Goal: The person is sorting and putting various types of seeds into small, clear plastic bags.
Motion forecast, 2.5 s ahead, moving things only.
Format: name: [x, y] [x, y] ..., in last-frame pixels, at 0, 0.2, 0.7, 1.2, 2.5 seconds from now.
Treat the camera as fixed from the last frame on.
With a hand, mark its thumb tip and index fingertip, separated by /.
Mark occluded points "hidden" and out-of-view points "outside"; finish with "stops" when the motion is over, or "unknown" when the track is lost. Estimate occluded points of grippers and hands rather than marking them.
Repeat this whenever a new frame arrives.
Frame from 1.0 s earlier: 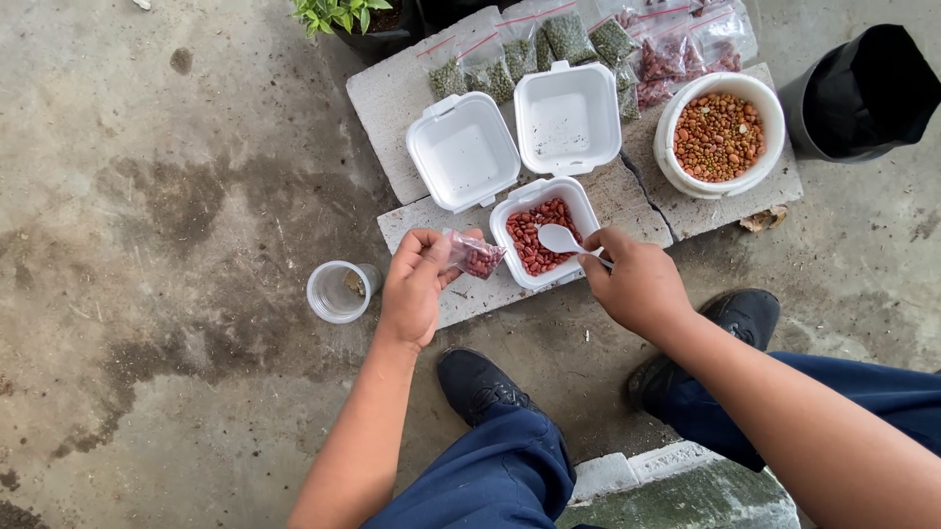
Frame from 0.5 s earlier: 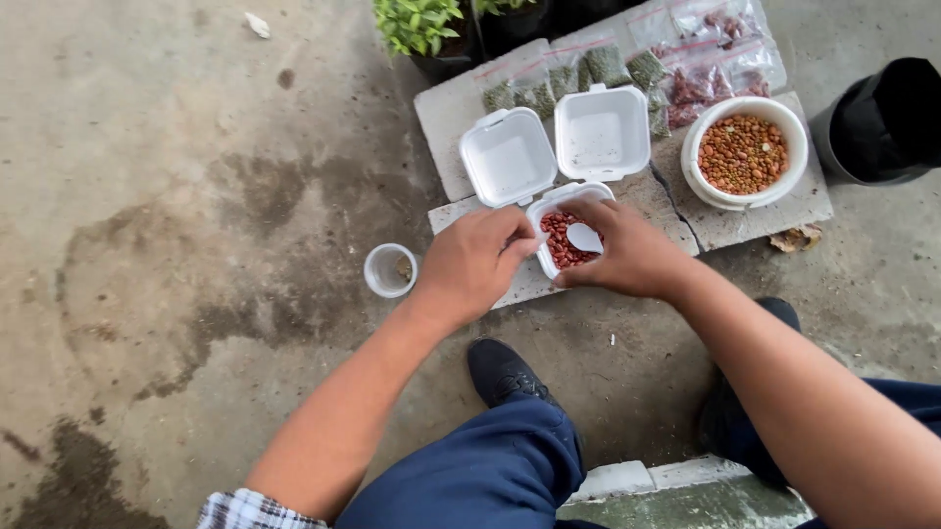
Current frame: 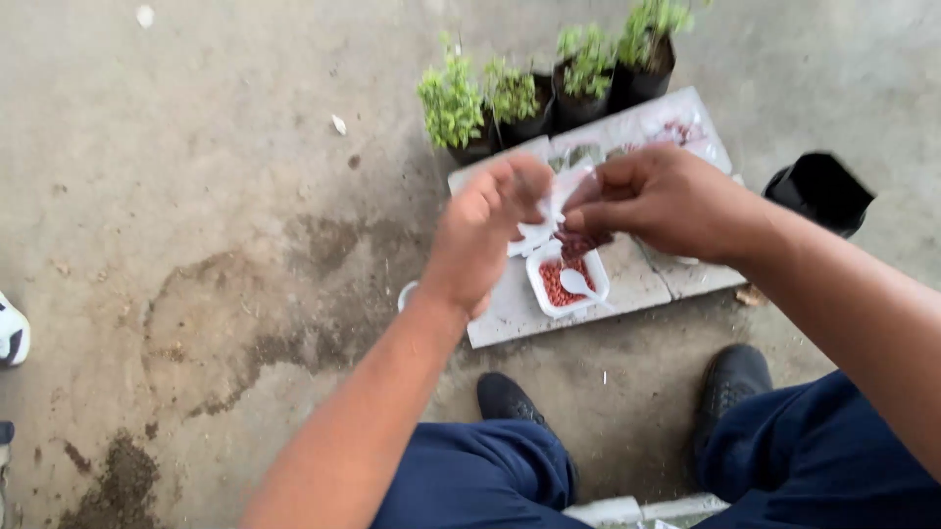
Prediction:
small clear zip bag of red beans: [578, 220] [616, 203] [676, 239] [702, 232] [674, 219]
left hand: [557, 182]/[540, 167] [629, 249]/[614, 200] [691, 254]/[678, 222] [695, 196]/[697, 193] [680, 184]/[679, 200]
right hand: [567, 224]/[563, 215] [616, 213]/[627, 212] [678, 229]/[679, 239] [701, 207]/[693, 211] [679, 196]/[679, 206]

